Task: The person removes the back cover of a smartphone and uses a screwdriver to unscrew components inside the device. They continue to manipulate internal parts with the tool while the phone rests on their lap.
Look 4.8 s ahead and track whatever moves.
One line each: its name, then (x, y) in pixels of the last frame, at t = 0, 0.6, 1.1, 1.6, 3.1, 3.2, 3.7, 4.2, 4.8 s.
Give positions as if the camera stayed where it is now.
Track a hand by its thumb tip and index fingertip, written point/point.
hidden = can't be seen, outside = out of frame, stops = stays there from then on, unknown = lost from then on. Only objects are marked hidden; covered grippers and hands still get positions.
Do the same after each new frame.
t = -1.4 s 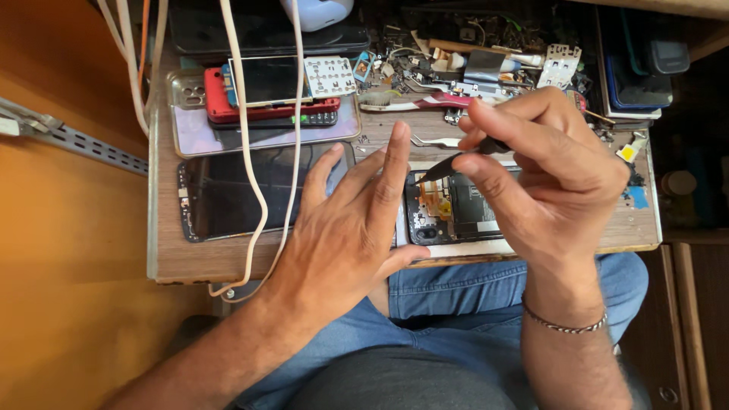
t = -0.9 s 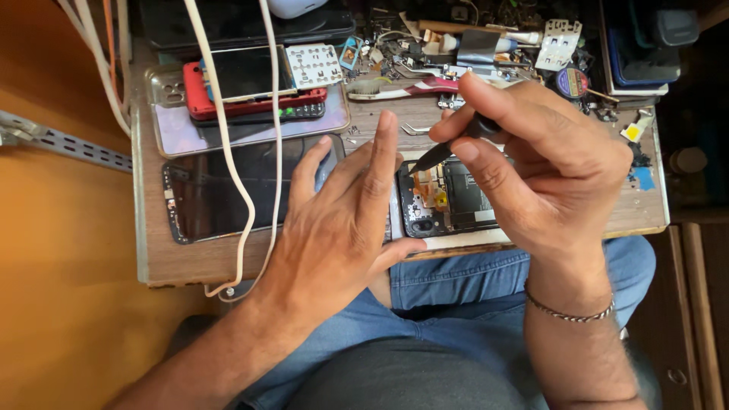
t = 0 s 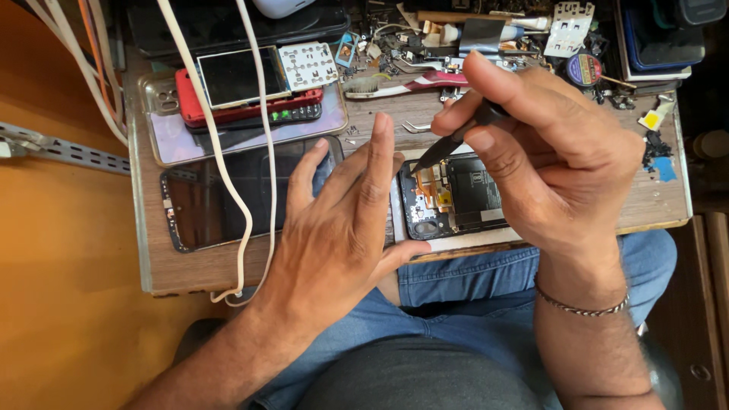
black precision screwdriver: (456, 138) (458, 135) (455, 132) (447, 137) (462, 129) (464, 128) (451, 130) (439, 137) (431, 132)
right hand: (459, 128)/(478, 73) (465, 124)/(483, 69) (462, 120)/(480, 62) (450, 131)/(482, 65) (459, 126)/(536, 35) (458, 127)/(534, 36) (447, 129)/(509, 38) (423, 141)/(437, 69) (411, 136)/(425, 61)

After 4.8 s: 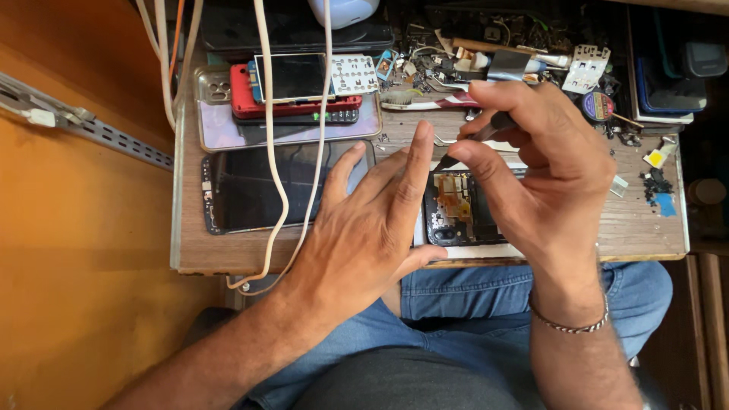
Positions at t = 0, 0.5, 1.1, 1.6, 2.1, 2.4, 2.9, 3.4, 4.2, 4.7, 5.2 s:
black precision screwdriver: (472, 141) (471, 142) (473, 144) (473, 145) (475, 144) (474, 144) (481, 134) (477, 136) (496, 140) (505, 164) (503, 165)
right hand: (450, 145)/(475, 79) (451, 149)/(479, 80) (454, 150)/(475, 81) (467, 140)/(484, 77) (477, 133)/(498, 68) (463, 132)/(494, 63) (479, 129)/(510, 58) (474, 136)/(508, 62) (494, 149)/(556, 75) (500, 168)/(571, 101) (499, 169)/(563, 101)

